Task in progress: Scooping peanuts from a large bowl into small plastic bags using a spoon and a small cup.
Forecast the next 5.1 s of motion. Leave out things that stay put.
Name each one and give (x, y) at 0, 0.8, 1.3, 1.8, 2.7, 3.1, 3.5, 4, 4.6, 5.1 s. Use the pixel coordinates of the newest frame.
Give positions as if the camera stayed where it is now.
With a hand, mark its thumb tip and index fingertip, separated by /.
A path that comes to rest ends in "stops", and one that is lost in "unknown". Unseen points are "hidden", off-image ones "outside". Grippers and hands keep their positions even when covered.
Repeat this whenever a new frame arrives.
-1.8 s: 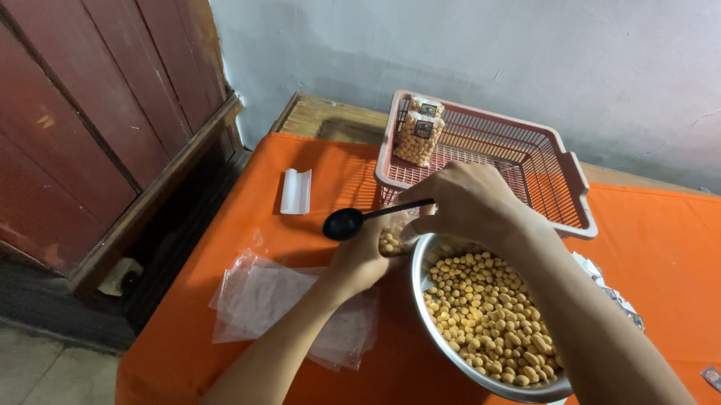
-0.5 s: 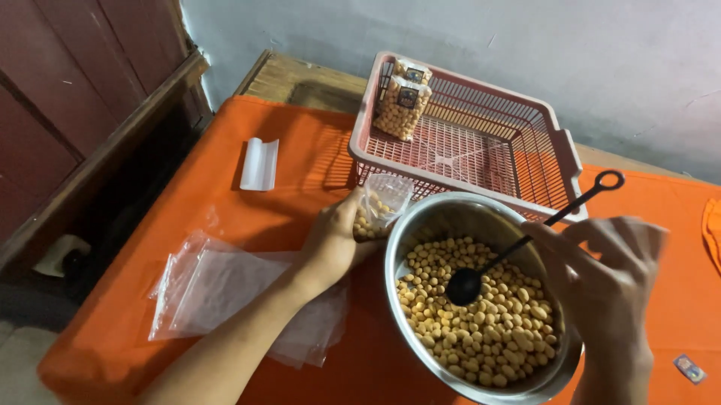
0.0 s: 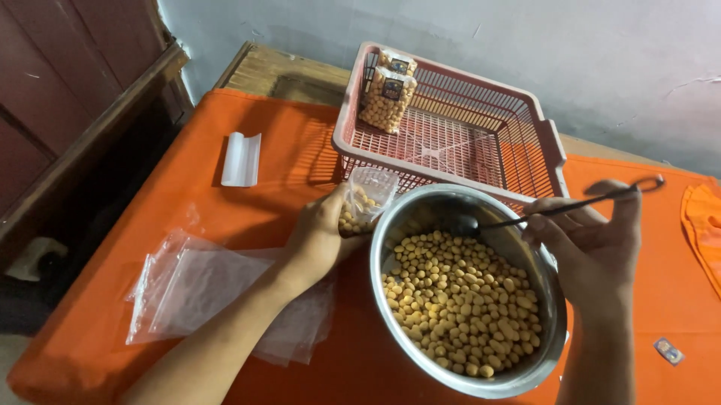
black long-handled spoon: (552, 210) (526, 261) (487, 243) (495, 234) (484, 244) (483, 242) (483, 251) (503, 231) (483, 222) (508, 236)
left hand: (376, 237)/(365, 197) (376, 240)/(364, 190) (379, 239)/(365, 200) (375, 242)/(362, 185) (379, 241)/(365, 193) (377, 240)/(366, 200) (376, 241)/(365, 195) (378, 239)/(367, 201) (345, 224)/(362, 191) (377, 229)/(360, 198)
right hand: (534, 223)/(587, 200) (542, 263)/(516, 252) (493, 252)/(481, 239) (516, 228)/(498, 223) (510, 239)/(494, 237) (503, 240)/(482, 246) (507, 248)/(486, 242) (554, 224)/(523, 221) (511, 261)/(493, 230) (520, 224)/(501, 234)

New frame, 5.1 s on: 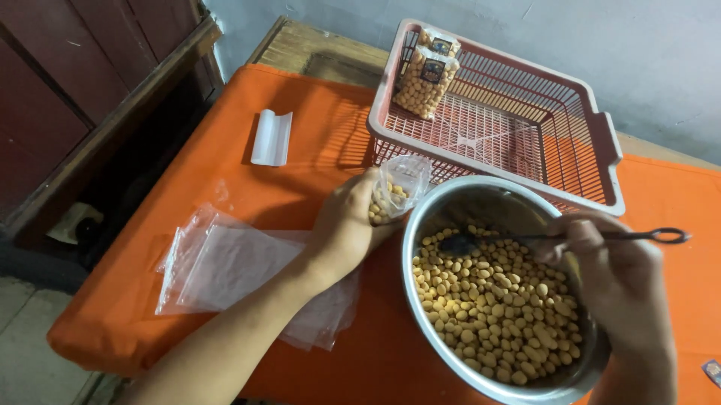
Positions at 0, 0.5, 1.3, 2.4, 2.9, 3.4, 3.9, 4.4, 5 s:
black long-handled spoon: (558, 237) (534, 260) (569, 232) (546, 243) (540, 259) (523, 253) (549, 246) (573, 213) (560, 247)
left hand: (411, 219)/(395, 185) (405, 218)/(395, 187) (414, 226)/(394, 171) (409, 218)/(390, 173) (417, 220)/(388, 200) (415, 221)/(400, 187) (414, 221)/(395, 173) (364, 206)/(390, 188) (381, 215)/(391, 177)
right hand: (574, 225)/(549, 234) (558, 257)/(524, 253) (610, 222)/(575, 228) (562, 245)/(543, 234) (562, 257)/(539, 250) (542, 258)/(520, 246) (576, 244)/(552, 240) (635, 240)/(610, 224) (584, 245)/(552, 243)

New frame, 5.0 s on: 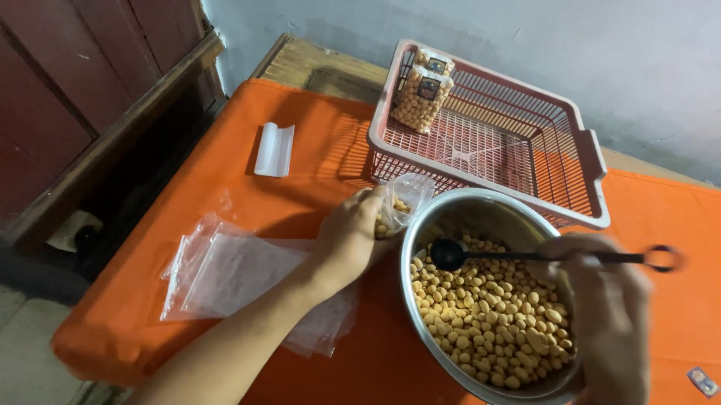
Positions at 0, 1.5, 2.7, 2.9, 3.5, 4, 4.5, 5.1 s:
black long-handled spoon: (550, 256) (536, 231) (524, 271) (519, 267) (546, 262) (510, 248) (520, 264) (540, 270)
left hand: (380, 225)/(391, 189) (374, 218)/(387, 201) (387, 225)/(393, 198) (392, 231)/(390, 195) (358, 216)/(387, 184) (387, 210)/(394, 201) (364, 215)/(392, 186) (379, 220)/(396, 192)
right hand: (571, 254)/(542, 252) (577, 276)/(555, 250) (545, 268)/(514, 271) (544, 266)/(510, 264) (592, 254)/(558, 259) (546, 278)/(511, 245) (545, 273)/(510, 278) (574, 272)/(537, 267)

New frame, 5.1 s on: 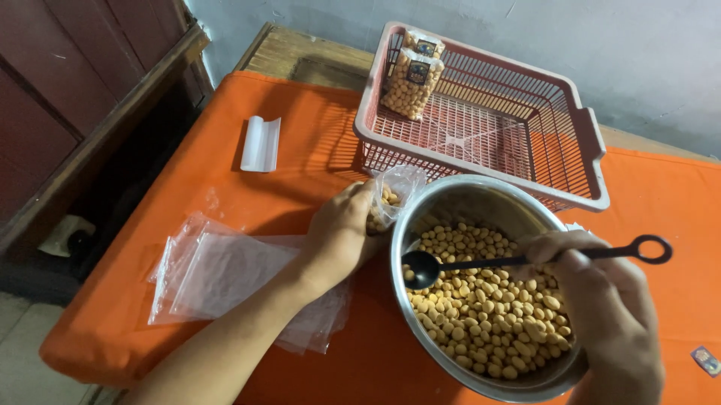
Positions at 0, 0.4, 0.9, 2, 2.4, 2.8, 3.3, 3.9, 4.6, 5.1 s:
black long-handled spoon: (534, 259) (537, 221) (566, 249) (531, 254) (553, 244) (509, 237) (504, 255) (540, 250) (551, 226) (504, 267)
left hand: (369, 212)/(386, 182) (358, 217)/(379, 173) (355, 208)/(382, 171) (357, 209)/(386, 174) (352, 210)/(382, 173) (373, 204)/(379, 200) (351, 210)/(383, 174) (353, 212)/(383, 173) (359, 216)/(383, 182) (349, 215)/(383, 173)
right hand: (569, 260)/(530, 256) (593, 242)/(554, 227) (586, 264)/(565, 255) (554, 256)/(517, 262) (573, 247)/(563, 244) (546, 273)/(513, 250) (525, 261)/(488, 264) (597, 249)/(557, 239) (594, 258)/(565, 246) (524, 266)/(494, 277)

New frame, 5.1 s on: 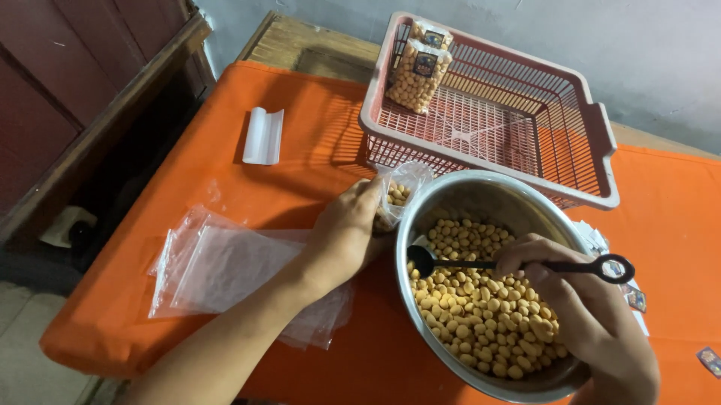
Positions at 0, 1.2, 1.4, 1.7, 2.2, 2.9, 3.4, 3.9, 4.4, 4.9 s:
black long-handled spoon: (516, 266) (515, 241) (555, 223) (568, 251) (525, 273) (553, 229) (572, 256) (517, 271) (563, 255) (514, 244)
left hand: (355, 209)/(390, 168) (373, 200)/(389, 178) (354, 209)/(388, 172) (351, 204)/(390, 165) (349, 207)/(393, 168) (361, 210)/(386, 183) (353, 205)/(390, 172) (357, 205)/(394, 171) (363, 203)/(394, 176) (368, 203)/(385, 185)
right hand: (538, 265)/(505, 275) (547, 267)/(515, 253) (585, 252)/(558, 246) (577, 263)/(545, 261) (546, 273)/(507, 281) (601, 263)/(561, 236) (597, 291)/(566, 262) (535, 270)/(498, 282) (660, 268)/(584, 261) (550, 282)/(514, 264)

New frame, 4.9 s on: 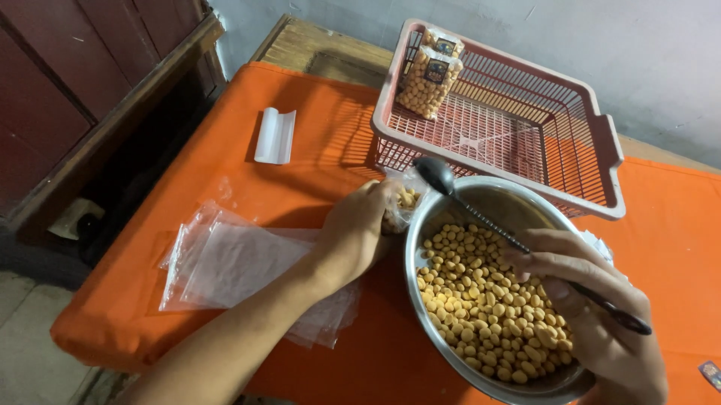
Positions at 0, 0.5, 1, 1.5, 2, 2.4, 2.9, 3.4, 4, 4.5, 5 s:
black long-handled spoon: (524, 249) (525, 274) (550, 292) (567, 240) (580, 271) (530, 290) (541, 283) (566, 249) (576, 276) (524, 283) (532, 294)
left hand: (378, 205)/(396, 188) (366, 208)/(405, 177) (365, 210)/(402, 188) (367, 206)/(394, 180) (368, 207)/(402, 178) (365, 208)/(401, 183) (368, 207)/(402, 188) (365, 212)/(393, 176) (368, 208)/(400, 188) stops
right hand: (560, 287)/(524, 269) (535, 277)/(508, 282) (576, 298)/(528, 298) (601, 266)/(582, 249) (592, 251)/(577, 299) (540, 294)/(517, 313) (570, 293)/(518, 297) (556, 255)/(551, 264) (579, 285)/(557, 293) (529, 287)/(514, 312) (544, 298)/(516, 319)

